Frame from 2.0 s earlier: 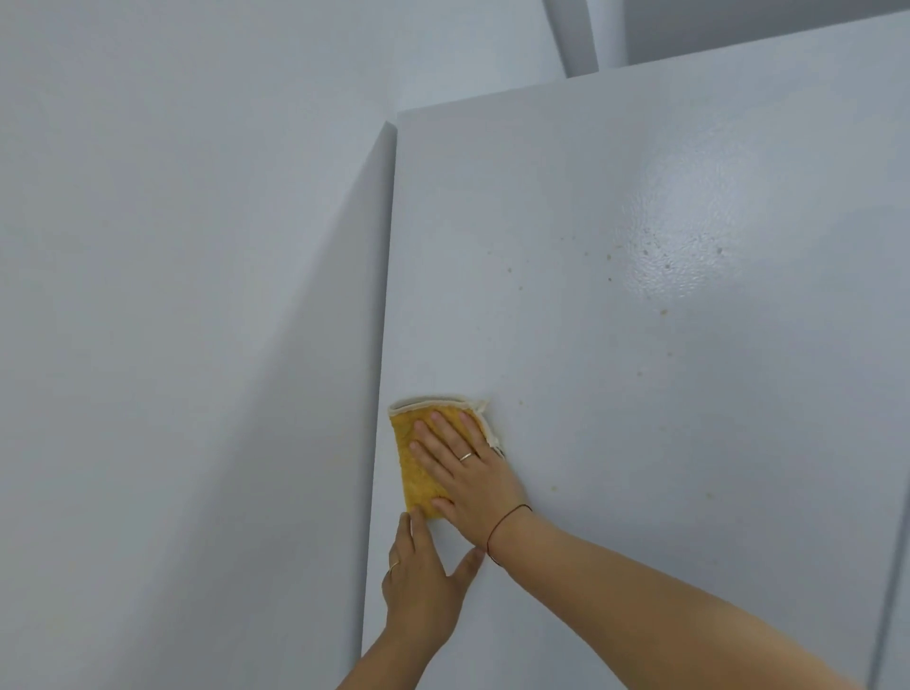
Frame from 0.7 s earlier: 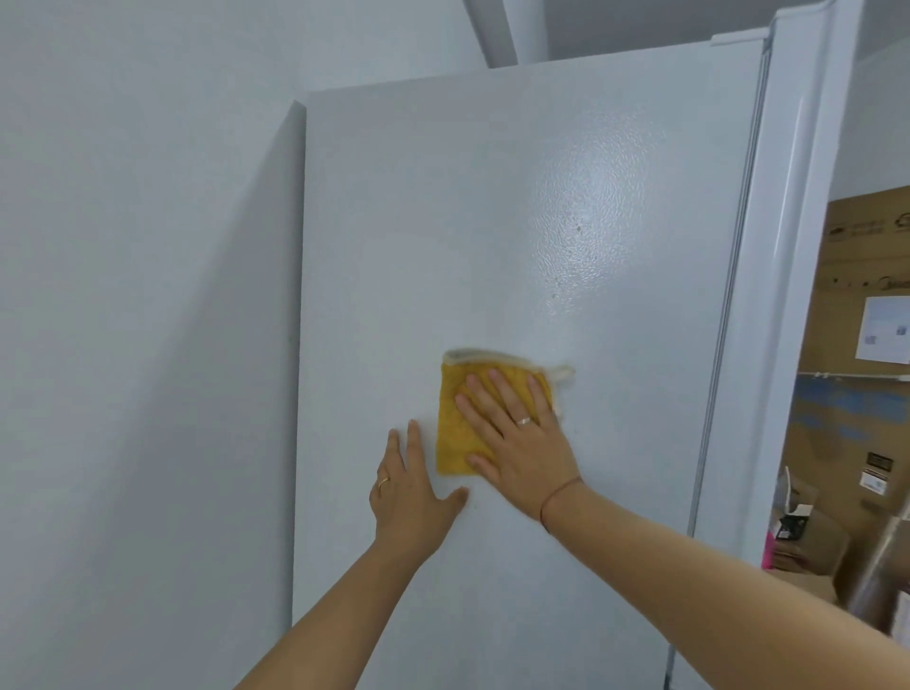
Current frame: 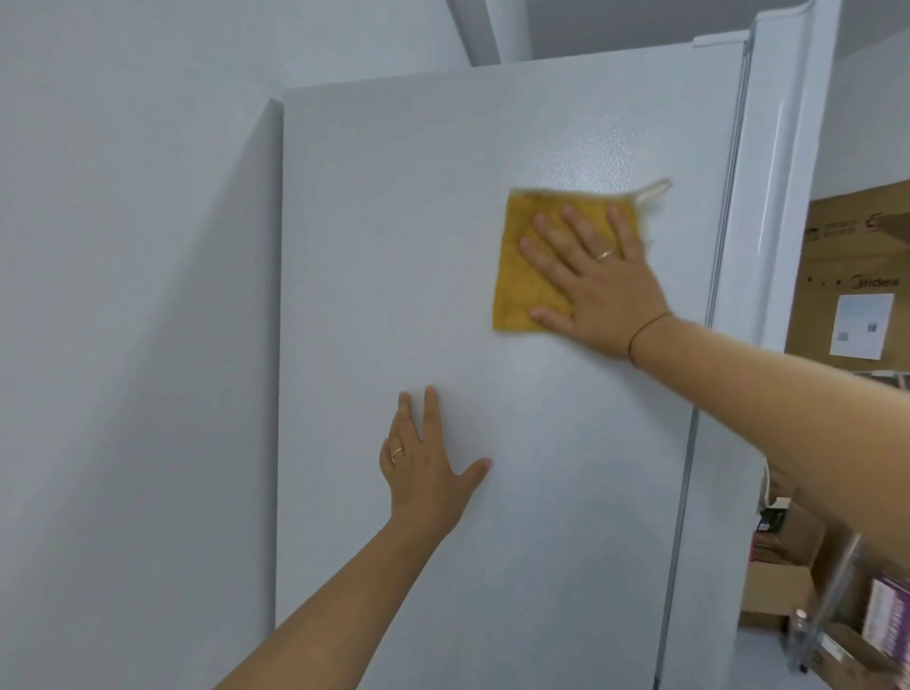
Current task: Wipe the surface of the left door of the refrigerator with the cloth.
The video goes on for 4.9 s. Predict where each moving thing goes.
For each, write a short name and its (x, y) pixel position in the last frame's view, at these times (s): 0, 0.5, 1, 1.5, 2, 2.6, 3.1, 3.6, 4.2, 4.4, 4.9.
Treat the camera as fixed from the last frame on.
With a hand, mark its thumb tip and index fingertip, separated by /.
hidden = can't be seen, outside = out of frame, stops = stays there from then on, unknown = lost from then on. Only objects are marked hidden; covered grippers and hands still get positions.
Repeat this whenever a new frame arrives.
yellow cloth with white trim: (569, 260) (658, 235) (643, 396) (614, 521) (599, 651) (553, 401) (452, 502) (452, 658) (390, 445) (367, 478) (377, 677)
left hand: (486, 448)/(420, 381) (498, 444)/(434, 379) (530, 458)/(468, 395) (530, 493)/(479, 430) (531, 544)/(484, 484) (469, 602)/(448, 569) (369, 620)/(361, 646) (349, 645)/(313, 629) (328, 598)/(286, 580) (309, 632)/(268, 618) (290, 671)/(249, 656)
right hand: (530, 300)/(530, 237) (600, 271)/(637, 202) (592, 419)/(623, 360) (577, 548)/(589, 488) (584, 667)/(558, 616) (526, 443)/(522, 375) (435, 541)/(420, 480) (475, 685)/(429, 636) (373, 482)/(361, 425) (351, 516)/(338, 462) outside/(362, 653)

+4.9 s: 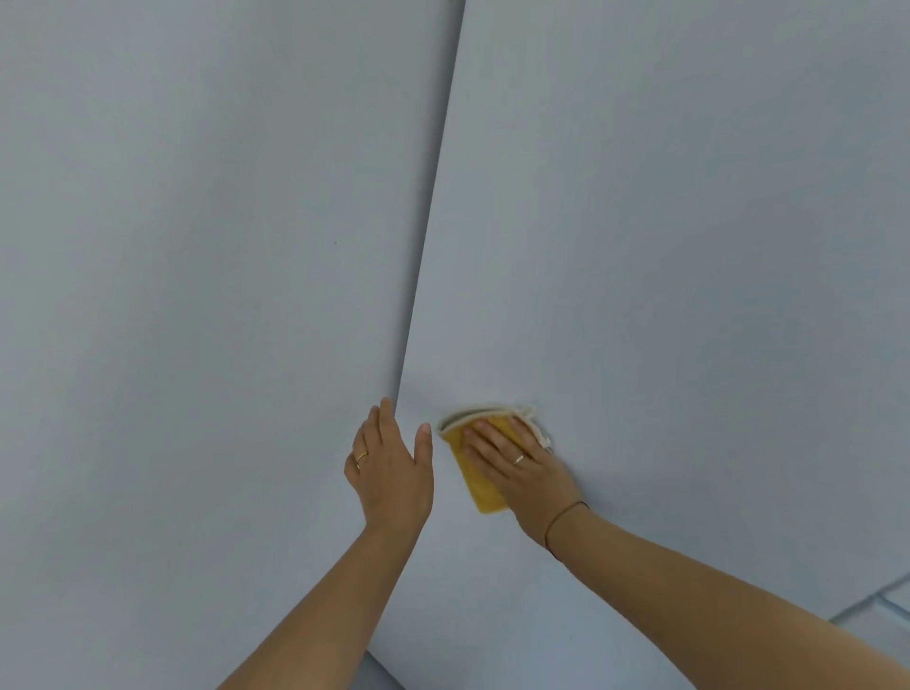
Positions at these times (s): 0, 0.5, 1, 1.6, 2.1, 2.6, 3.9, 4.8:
yellow cloth with white trim: (492, 455) (482, 199) (446, 330) (455, 369) (446, 382) (438, 450) (563, 482) (551, 644)
left hand: (419, 422)/(379, 396) (417, 415)/(378, 388) (400, 444)/(360, 420) (441, 532)/(389, 496) (469, 592)/(416, 541) (484, 627)/(435, 564) (508, 625)/(443, 553) (502, 644)/(470, 592)
right hand: (517, 481)/(482, 431) (458, 250)/(451, 169) (434, 358)/(419, 307) (442, 403)/(428, 349) (420, 415)/(414, 365) (414, 476)/(408, 435) (523, 504)/(537, 456) (540, 657)/(530, 625)

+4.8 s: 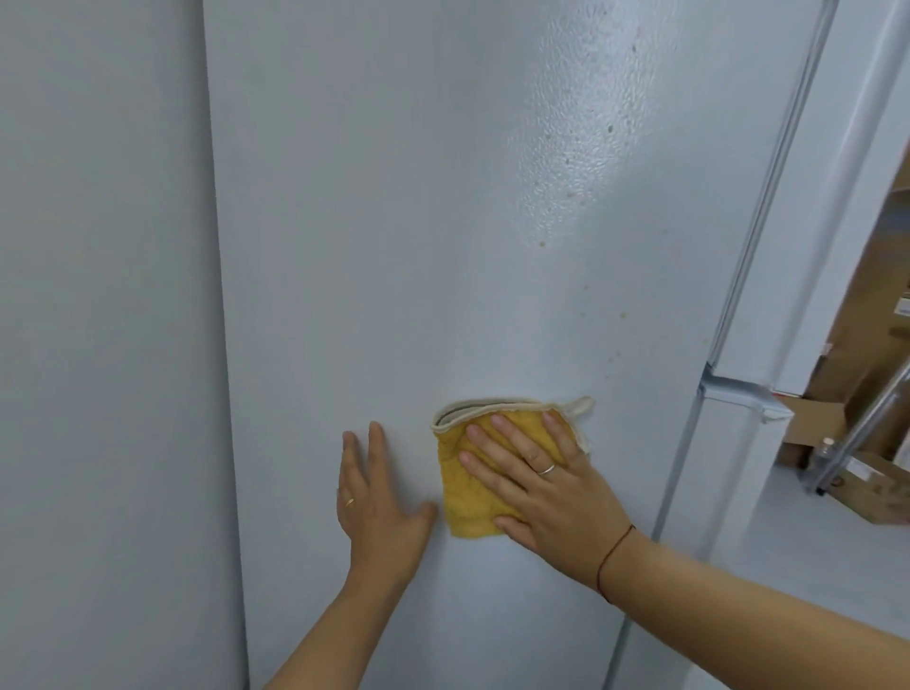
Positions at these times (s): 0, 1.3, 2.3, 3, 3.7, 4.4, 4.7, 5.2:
yellow cloth with white trim: (509, 467) (672, 303) (592, 614) (512, 513) (365, 577) (289, 458) (268, 540) (320, 680)
left hand: (439, 497)/(373, 422) (492, 281)/(431, 192) (503, 508)/(453, 426) (416, 570)/(378, 510) (280, 596)/(248, 549) (258, 587)/(212, 546) (239, 633)/(206, 581) (282, 658)/(242, 602)
right hand: (501, 505)/(471, 439) (607, 347)/(649, 260) (553, 635)/(551, 576) (480, 544)/(479, 486) (382, 598)/(342, 559) (279, 496)/(253, 446) (264, 574)/(234, 532) outside/(286, 679)

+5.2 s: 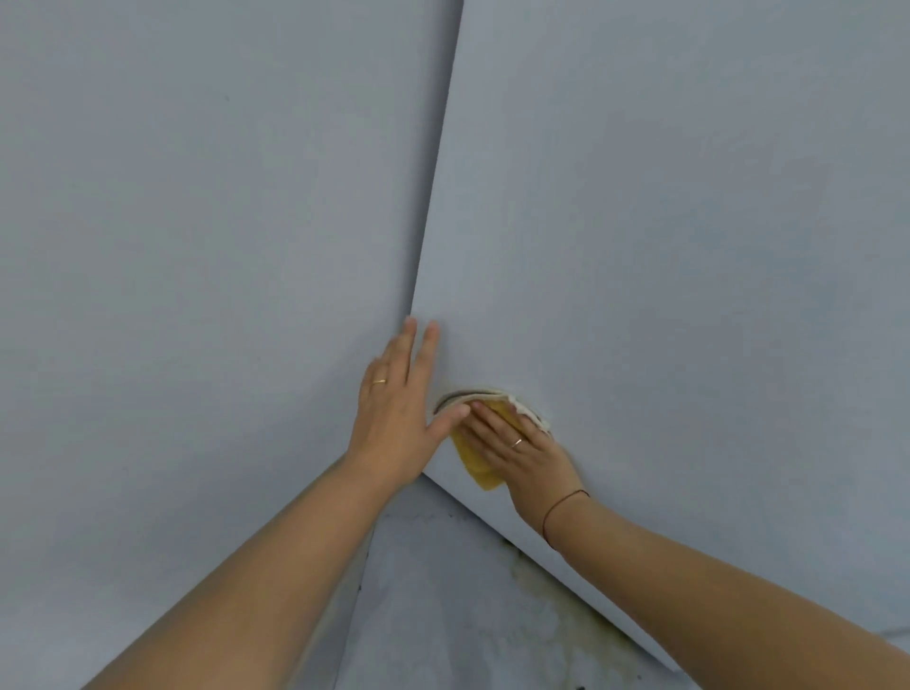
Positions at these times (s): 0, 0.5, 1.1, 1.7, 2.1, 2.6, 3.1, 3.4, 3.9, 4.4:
yellow cloth with white trim: (491, 435) (747, 346) (662, 521) (890, 502) (726, 617) (632, 609) (477, 487) (517, 484) (604, 477) outside
left hand: (471, 399)/(427, 320) (491, 383)/(460, 307) (591, 441)/(543, 356) (627, 469)/(578, 385) (619, 473)/(584, 391) (553, 448)/(525, 377) (450, 428)/(425, 372) (457, 405)/(434, 351) (552, 422)/(509, 354) (723, 367)/(668, 273)
right hand: (504, 460)/(457, 422) (690, 384)/(698, 307) (690, 547)/(634, 495) (828, 520)/(832, 466) (759, 639)/(695, 586) (668, 633)/(610, 586) (480, 510)/(449, 476) unknown

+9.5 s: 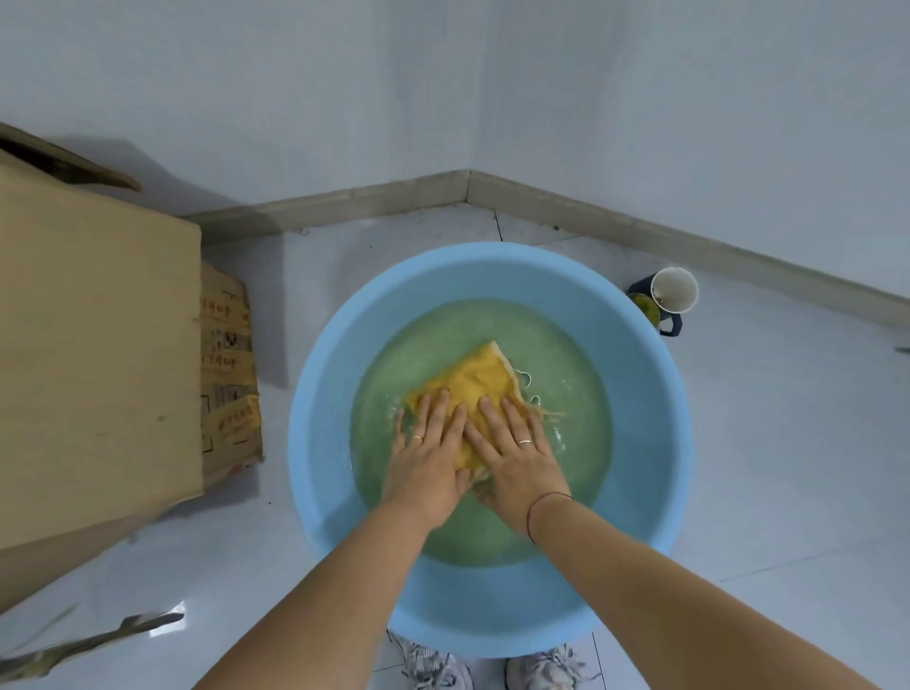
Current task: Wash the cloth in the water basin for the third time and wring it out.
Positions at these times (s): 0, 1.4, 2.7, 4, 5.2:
yellow cloth with white trim: (472, 404) (492, 458) (469, 447) (496, 460) (489, 439)
left hand: (470, 460)/(458, 397) (481, 414)/(497, 427) (459, 421)/(459, 428) (551, 483)/(546, 478) (543, 481)/(508, 446)
right hand: (471, 471)/(468, 406) (497, 404)/(506, 438) (493, 397)/(508, 397) (444, 408)/(480, 412) (469, 378)/(467, 395)

